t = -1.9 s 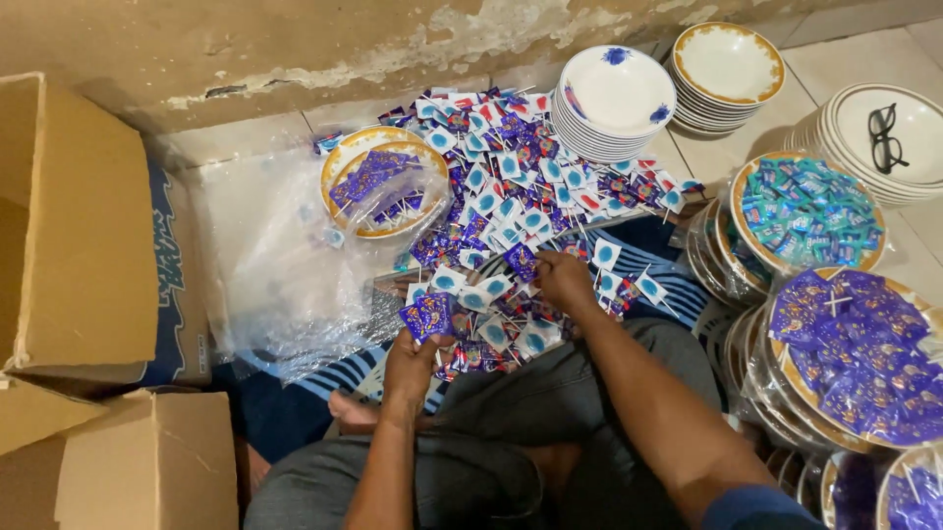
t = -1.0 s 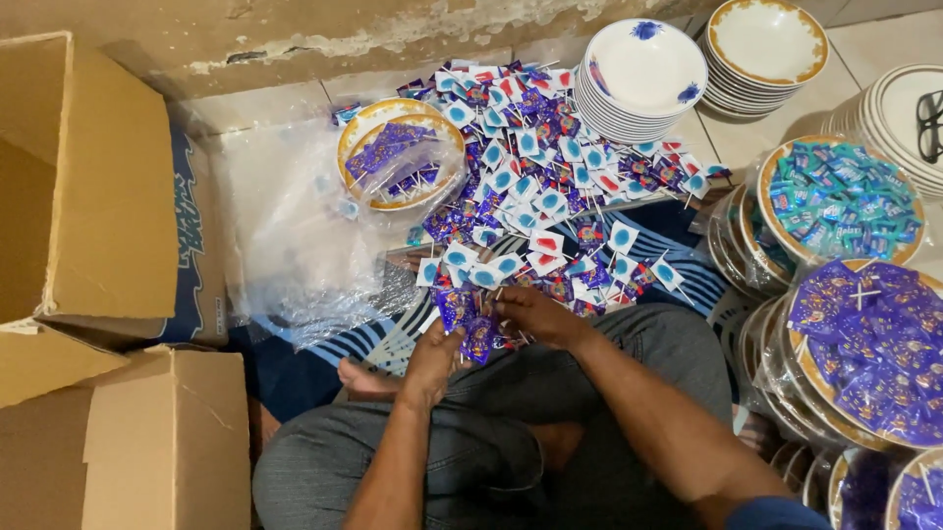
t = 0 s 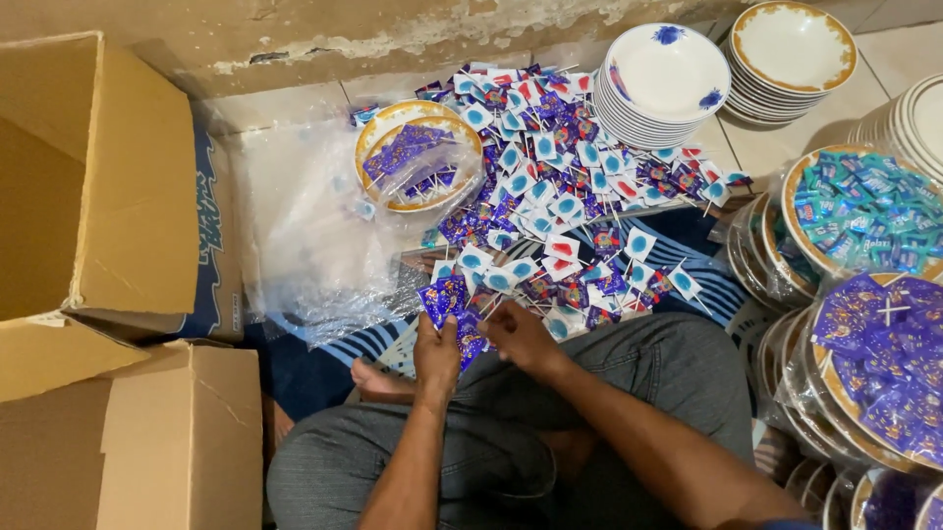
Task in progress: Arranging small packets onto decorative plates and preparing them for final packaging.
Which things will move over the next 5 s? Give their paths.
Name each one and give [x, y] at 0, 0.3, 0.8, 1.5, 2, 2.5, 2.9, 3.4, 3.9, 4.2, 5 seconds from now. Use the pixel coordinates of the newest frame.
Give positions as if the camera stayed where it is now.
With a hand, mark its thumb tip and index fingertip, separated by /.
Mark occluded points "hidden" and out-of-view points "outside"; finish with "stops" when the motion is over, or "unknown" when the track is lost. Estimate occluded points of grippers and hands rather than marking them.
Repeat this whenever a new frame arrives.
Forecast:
bunch of purple lollipop packets: [451, 312] [456, 314] [451, 307] [437, 302] [446, 297] [449, 300] [419, 228] [412, 178] [421, 190] [421, 190] hidden
left hand: [454, 317]/[450, 319] [459, 318]/[456, 317] [464, 325]/[451, 315] [445, 319]/[427, 307] [459, 316]/[444, 304] [463, 321]/[450, 308] [419, 244]/[415, 242] [407, 185]/[418, 190] [435, 222]/[432, 240] [437, 339]/[423, 345] [456, 311]/[448, 307]
right hand: [484, 326]/[489, 322] [504, 316]/[503, 316] [491, 313]/[491, 314] [562, 258]/[558, 235] [533, 285]/[521, 276] [485, 293]/[476, 270] [505, 292]/[500, 280] [485, 307]/[475, 303] [518, 284]/[512, 280] [548, 276]/[545, 267] [416, 212]/[426, 209]

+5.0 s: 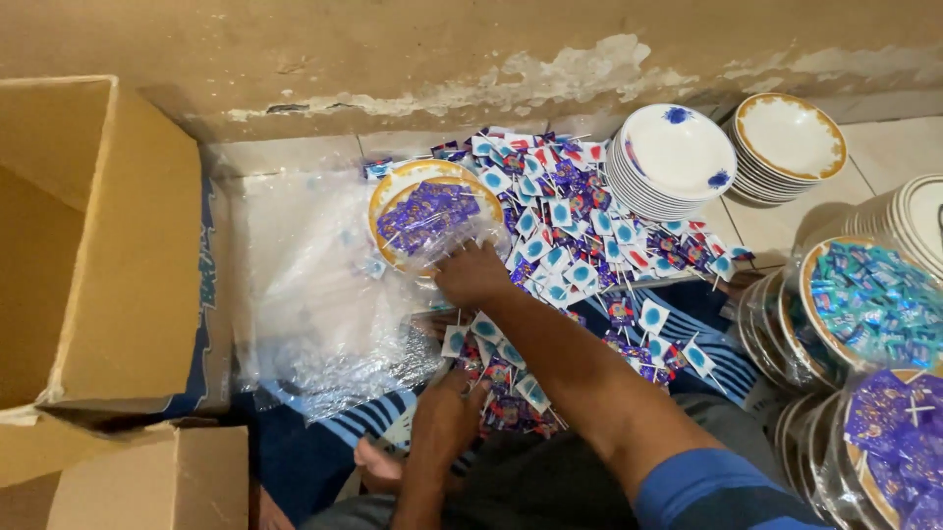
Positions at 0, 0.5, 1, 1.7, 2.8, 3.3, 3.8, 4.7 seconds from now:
bunch of purple lollipop packets: hidden hidden [506, 418] [507, 383] [448, 365] [442, 361] [448, 354] [490, 365]
left hand: [483, 388]/[472, 379] [490, 393]/[470, 388] [501, 430]/[497, 394] [496, 404]/[497, 389] [445, 384]/[439, 372] [440, 388]/[430, 364] [445, 379]/[434, 353] [493, 386]/[492, 368]
right hand: [439, 274]/[447, 269] [578, 322]/[571, 316] [514, 414]/[501, 400] [616, 279]/[620, 281] [471, 320]/[471, 293] [484, 320]/[484, 302] [470, 306]/[473, 292] [504, 356]/[494, 328]

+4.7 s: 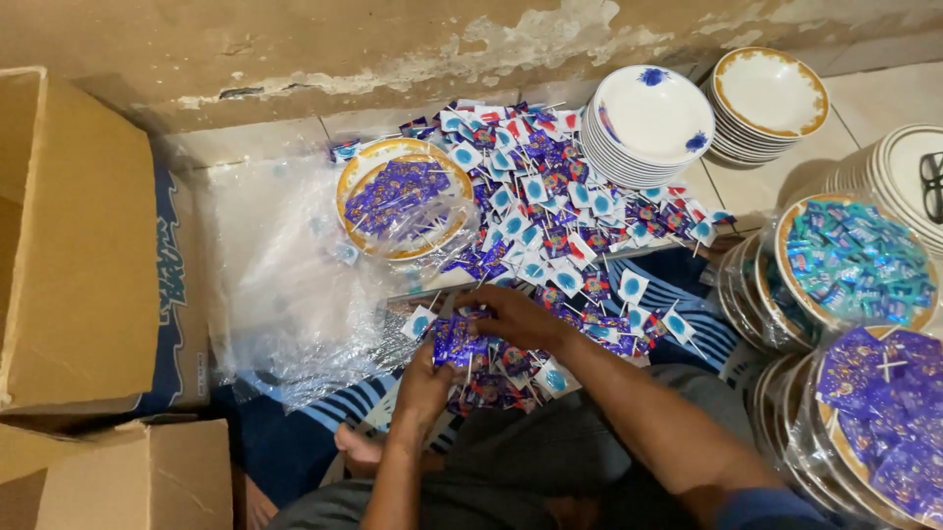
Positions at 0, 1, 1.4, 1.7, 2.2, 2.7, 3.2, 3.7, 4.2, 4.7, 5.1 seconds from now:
bunch of purple lollipop packets: [457, 342] [445, 341] [453, 340] [448, 333] [445, 328] [437, 313] [415, 235] [411, 229] hidden hidden hidden
left hand: [462, 362]/[461, 344] [453, 357]/[449, 344] [446, 355]/[442, 339] [441, 350]/[439, 337] [438, 350]/[428, 336] [437, 332]/[426, 321] [410, 246]/[400, 247] [412, 242]/[400, 250] [488, 318]/[469, 295] [433, 363]/[419, 365] [444, 374]/[426, 379]
right hand: [469, 332]/[459, 304] [508, 342]/[501, 328] [486, 280]/[488, 284] [504, 278]/[508, 286] [483, 367]/[480, 363] [478, 342]/[474, 349] [457, 217]/[455, 207] [505, 250]/[498, 238] [600, 294]/[593, 290] [583, 338]/[575, 339] [575, 335]/[570, 291]

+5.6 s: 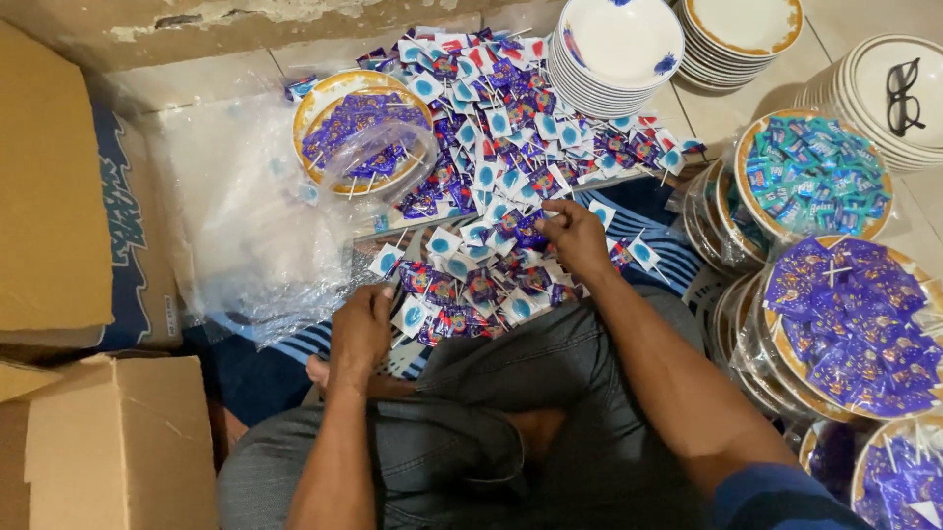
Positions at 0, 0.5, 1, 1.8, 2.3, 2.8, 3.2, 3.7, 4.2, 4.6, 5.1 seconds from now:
bunch of purple lollipop packets: hidden [437, 315] [429, 306] [424, 294] [419, 285] [424, 282] [421, 286] [430, 290] [431, 289] [431, 281] [427, 274]
left hand: [387, 289]/[382, 294] [428, 329]/[431, 326] [427, 317]/[432, 308] [420, 308]/[412, 297] [417, 303]/[409, 288] [419, 298]/[418, 288] [417, 300]/[412, 282] [434, 314]/[432, 300] [430, 306]/[428, 287] [430, 301]/[425, 283] [427, 289]/[423, 275]
right hand: [539, 225]/[547, 210] [463, 318]/[462, 313] [558, 267]/[561, 259] [439, 286]/[440, 284] [474, 158]/[470, 143] [491, 173]/[493, 168] [490, 271]/[483, 256] [452, 286]/[460, 280] [520, 224]/[525, 190] [544, 247]/[528, 237] [464, 278]/[467, 278]

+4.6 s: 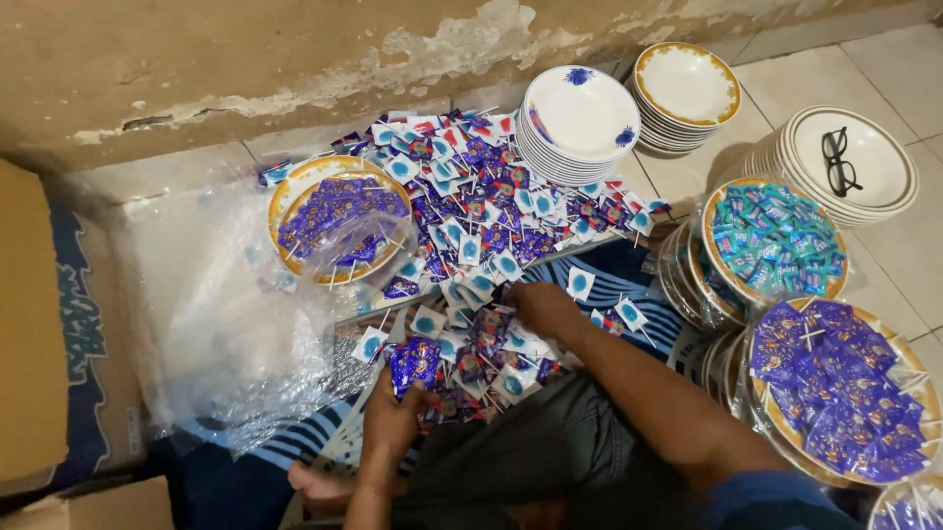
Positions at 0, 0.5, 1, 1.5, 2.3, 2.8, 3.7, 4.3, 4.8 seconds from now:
bunch of purple lollipop packets: [415, 364] [411, 358] [420, 366] [419, 359] [416, 352] [394, 360] [364, 331] [351, 239] hidden
left hand: [416, 387]/[410, 366] [413, 375]/[407, 358] [439, 390]/[432, 373] [420, 382]/[418, 362] [424, 374]/[416, 359] [429, 365]/[423, 358] [380, 339]/[385, 353] [332, 300]/[311, 288] [334, 300]/[317, 297]
right hand: [528, 315]/[510, 305] [452, 362]/[454, 360] [440, 382]/[440, 351] [541, 304]/[537, 293] [493, 335]/[494, 321] [405, 359]/[414, 346] [393, 351]/[389, 362] [346, 252]/[350, 258] [347, 310]/[339, 287]

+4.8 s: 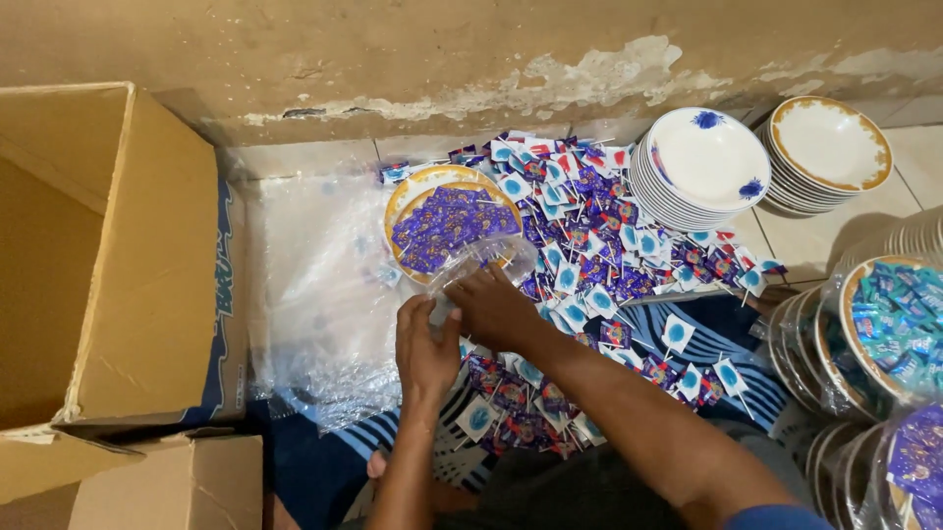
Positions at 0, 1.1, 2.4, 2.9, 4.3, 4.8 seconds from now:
gold-rimmed plate: [452, 230] [452, 230] [452, 230] [463, 226] [523, 263] [549, 374]
clear plastic bag: [464, 256] [473, 263] [482, 265] [488, 271] [558, 260] [603, 345]
left hand: [457, 311]/[437, 305] [471, 343]/[444, 310] [437, 343]/[429, 345] [437, 343]/[447, 332] [437, 364]/[439, 365] [462, 418]/[492, 385]
right hand: [459, 322]/[455, 298] [545, 291]/[550, 279] [593, 309]/[567, 298] [591, 283]/[573, 280] [599, 173]/[592, 194] [776, 256]/[772, 309]

